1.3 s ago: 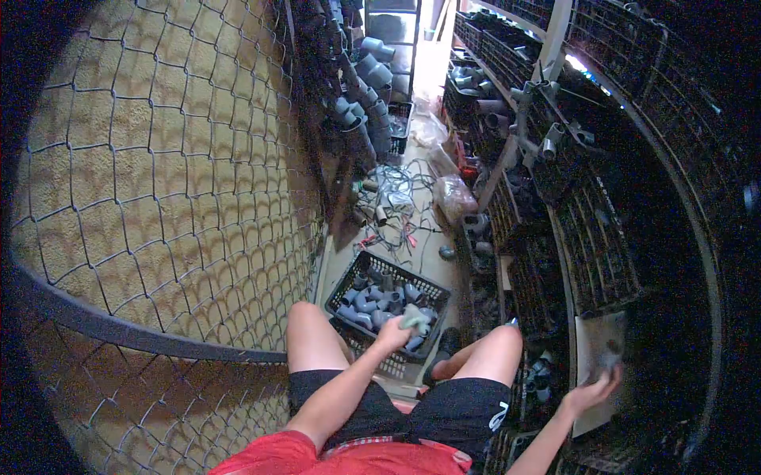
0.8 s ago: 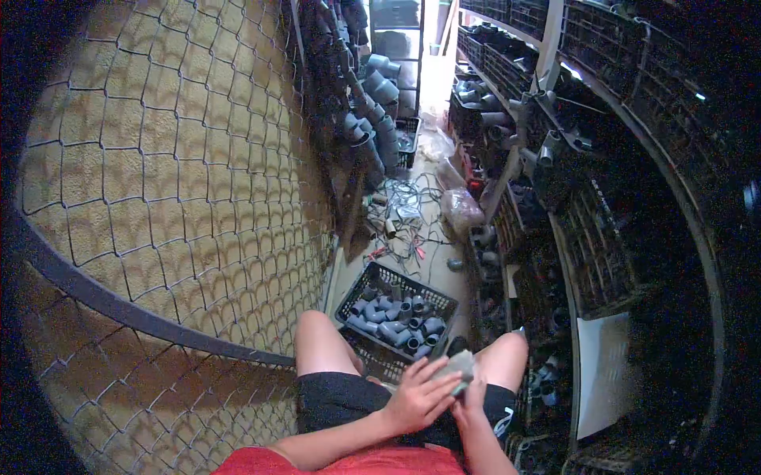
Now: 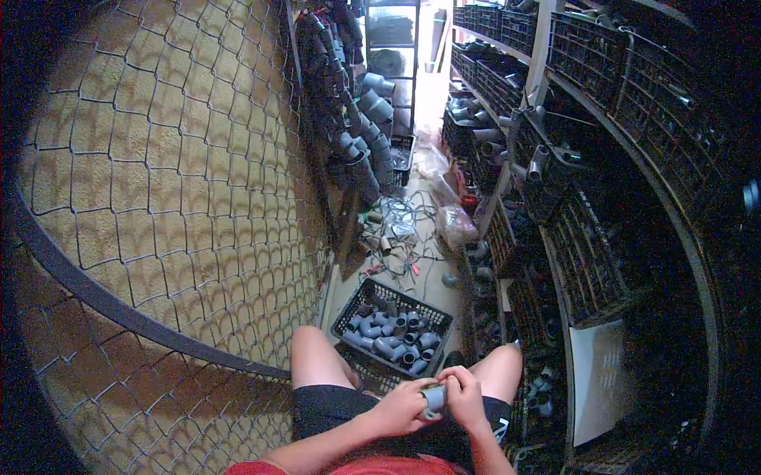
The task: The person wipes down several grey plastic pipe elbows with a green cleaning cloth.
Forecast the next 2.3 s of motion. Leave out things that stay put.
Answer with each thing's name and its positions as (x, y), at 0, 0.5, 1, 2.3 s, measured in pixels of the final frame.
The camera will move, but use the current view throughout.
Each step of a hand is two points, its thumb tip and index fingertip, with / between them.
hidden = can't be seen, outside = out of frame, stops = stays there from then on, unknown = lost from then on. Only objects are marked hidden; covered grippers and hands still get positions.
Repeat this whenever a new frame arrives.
green cleaning cloth: (428, 387) (408, 384) (387, 381) hidden
grey plastic pipe elbow: (435, 399) (423, 400) (434, 384) (415, 385)
left hand: (438, 421)/(442, 401) (422, 416)/(422, 421) (407, 374)/(404, 368) (422, 392)/(418, 391)
right hand: (454, 377)/(445, 377) (432, 402)/(424, 386) (444, 376)/(429, 366) (430, 376)/(426, 376)

